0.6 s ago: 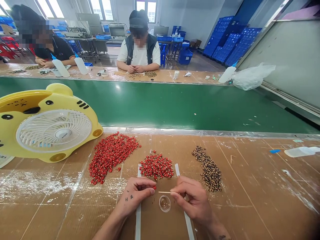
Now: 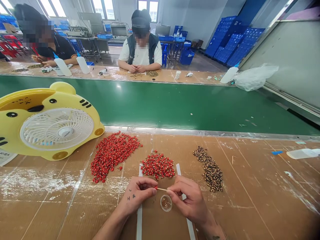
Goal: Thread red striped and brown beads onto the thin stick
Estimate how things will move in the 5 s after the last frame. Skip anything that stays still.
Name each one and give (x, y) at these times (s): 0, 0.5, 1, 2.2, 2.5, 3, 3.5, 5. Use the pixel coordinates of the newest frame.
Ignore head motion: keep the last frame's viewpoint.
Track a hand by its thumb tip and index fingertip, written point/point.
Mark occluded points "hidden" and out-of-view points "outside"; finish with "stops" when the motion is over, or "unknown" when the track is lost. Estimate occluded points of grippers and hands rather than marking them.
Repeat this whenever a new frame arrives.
thin wooden stick: (162, 189) (169, 197) (167, 201) stops
red striped bead: (156, 187) (156, 187) (155, 185) (155, 184) (155, 185) (155, 184) (156, 185) (150, 181)
left hand: (158, 191)/(158, 188) (157, 190)/(157, 186) (155, 186)/(155, 182) (155, 185)/(155, 182) (155, 185)/(156, 182) (155, 185)/(155, 181) (156, 186)/(156, 183) (153, 184)/(152, 182)
right hand: (169, 190)/(169, 196) (173, 195)/(178, 204) (207, 164)/(202, 164) (198, 160)/(195, 164) (202, 163)/(196, 164) (201, 157)/(197, 160) (198, 159)/(194, 161) (153, 180)/(150, 181)

